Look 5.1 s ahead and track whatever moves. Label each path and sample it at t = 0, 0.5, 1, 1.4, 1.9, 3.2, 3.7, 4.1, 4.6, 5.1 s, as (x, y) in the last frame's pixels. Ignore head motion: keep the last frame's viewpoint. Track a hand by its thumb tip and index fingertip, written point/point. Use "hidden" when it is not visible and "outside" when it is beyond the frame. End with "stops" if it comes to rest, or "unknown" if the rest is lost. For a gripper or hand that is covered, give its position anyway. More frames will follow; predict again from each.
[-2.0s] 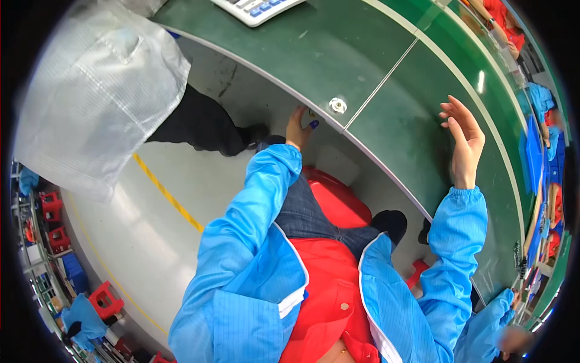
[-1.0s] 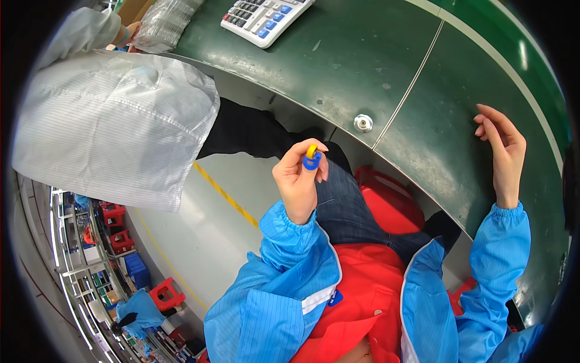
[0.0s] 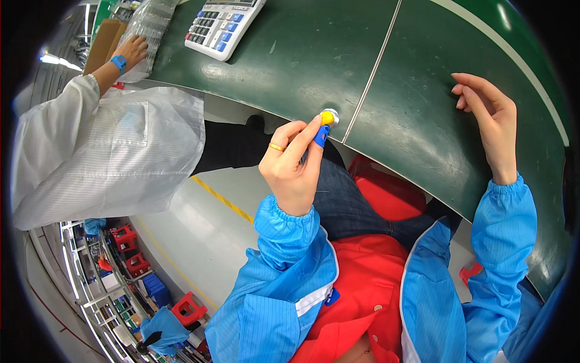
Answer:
left hand: (318, 139)/(317, 118) (308, 146)/(325, 117) (303, 145)/(326, 118) (307, 128)/(325, 111) (316, 120)/(321, 104) (327, 121)/(317, 111) (321, 126)/(322, 112) (307, 140)/(324, 110) (304, 135)/(325, 111) (303, 129)/(331, 110)

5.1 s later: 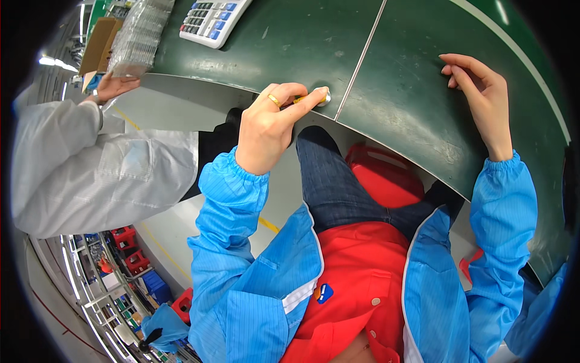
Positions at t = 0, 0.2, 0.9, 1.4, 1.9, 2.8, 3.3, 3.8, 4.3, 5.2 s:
yellow snap connector on a black cord: (319, 97) (320, 99) (312, 89) (315, 88) (307, 84) (324, 101) (333, 109) (342, 118) (337, 121) (326, 134)
left hand: (295, 111)/(323, 90) (294, 111)/(321, 90) (305, 99)/(315, 76) (308, 98)/(319, 75) (305, 101)/(310, 79) (305, 125)/(316, 96) (326, 126)/(333, 111) (336, 126)/(335, 118) (333, 127)/(332, 119) (334, 136)/(331, 120)
right hand: (455, 71)/(441, 58) (454, 71)/(441, 59) (461, 74)/(448, 62) (461, 75)/(448, 62) (461, 76)/(449, 62) (455, 70)/(444, 55) (307, 65)/(299, 51) (298, 44)/(285, 22) (306, 67)/(296, 39) (283, 82)/(269, 65)

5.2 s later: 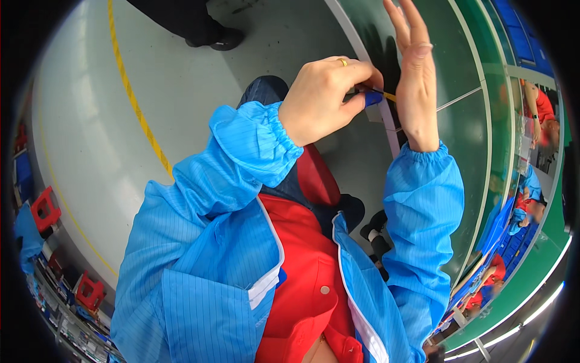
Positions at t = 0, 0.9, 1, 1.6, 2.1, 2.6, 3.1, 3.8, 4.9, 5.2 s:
yellow snap connector on a black cord: (391, 96) (399, 112) (391, 128) (383, 95) (348, 86) (312, 78) hidden hidden hidden hidden
left hand: (355, 94)/(371, 81) (372, 114)/(383, 99) (370, 106)/(380, 99) (339, 84)/(346, 73) (292, 142)/(304, 136) (292, 155)/(298, 151) (290, 150)/(295, 147) (306, 131)/(309, 117) (293, 63)/(282, 36) (288, 26)/outside
right hand: (432, 32)/outside (458, 77)/(423, 15) (445, 74)/(430, 52) (411, 97)/(409, 88) (403, 99)/(403, 89) (386, 96)/(389, 85) (381, 86)/(387, 82) (394, 86)/(402, 90) (348, 55)/(352, 52) (374, 79)/(379, 75)

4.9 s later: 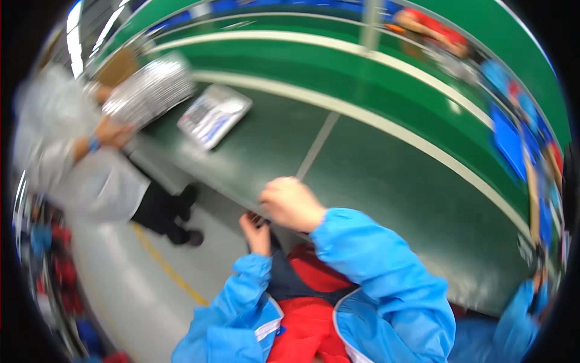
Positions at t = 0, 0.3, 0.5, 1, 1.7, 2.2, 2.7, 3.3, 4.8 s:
left hand: (267, 221)/(250, 209) (242, 208)/(222, 199) (218, 194)/(199, 186) (261, 172)/(256, 164) (292, 166)/(292, 160) (290, 162)/(291, 156) (286, 162)/(289, 153) (290, 164)/(290, 158) (267, 171)/(256, 158)
right hand: (269, 207)/(270, 203) (286, 209)/(285, 205) (290, 209)/(289, 206) (291, 210)/(289, 206) (287, 207)/(284, 203) (285, 203)/(283, 199) (283, 202)/(281, 197) (283, 204)/(281, 199) (309, 178)/(306, 170)

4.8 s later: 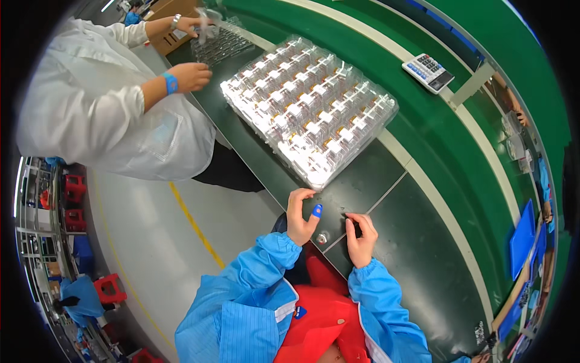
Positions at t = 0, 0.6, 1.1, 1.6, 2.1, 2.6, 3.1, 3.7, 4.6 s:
left hand: (316, 206)/(310, 192) (310, 226)/(312, 220) (360, 261)/(354, 263) (354, 248)/(349, 257) (364, 250)/(357, 260) (385, 261)/(378, 268) (382, 264)/(385, 250) (393, 204)/(398, 209) (366, 51)/(379, 44)
right hand: (348, 222)/(348, 216) (379, 249)/(391, 230) (412, 252)/(421, 235) (403, 250)/(411, 234) (405, 246)/(409, 233) (387, 255)/(384, 254) (388, 259)/(386, 260) (445, 310)/(441, 317) (405, 314)/(403, 308)

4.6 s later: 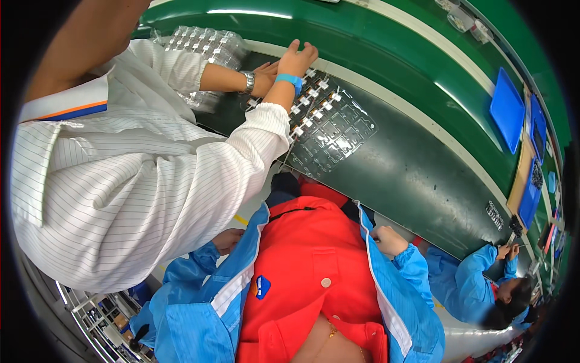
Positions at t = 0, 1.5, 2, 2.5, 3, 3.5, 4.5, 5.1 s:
left hand: (303, 55)/(313, 48) (254, 260)/(269, 261) (305, 51)/(305, 53) (279, 50)/(282, 53) (271, 61)/(275, 61) (264, 199)/(260, 198) (271, 252)/(267, 252) (277, 229)/(280, 226)
right hand: (370, 244)/(368, 241) (387, 237)/(386, 235) (391, 235)/(391, 235) (390, 234)/(391, 234) (389, 234)/(389, 233) (389, 235)/(387, 234) (375, 188)/(372, 174) (357, 181)/(348, 160)

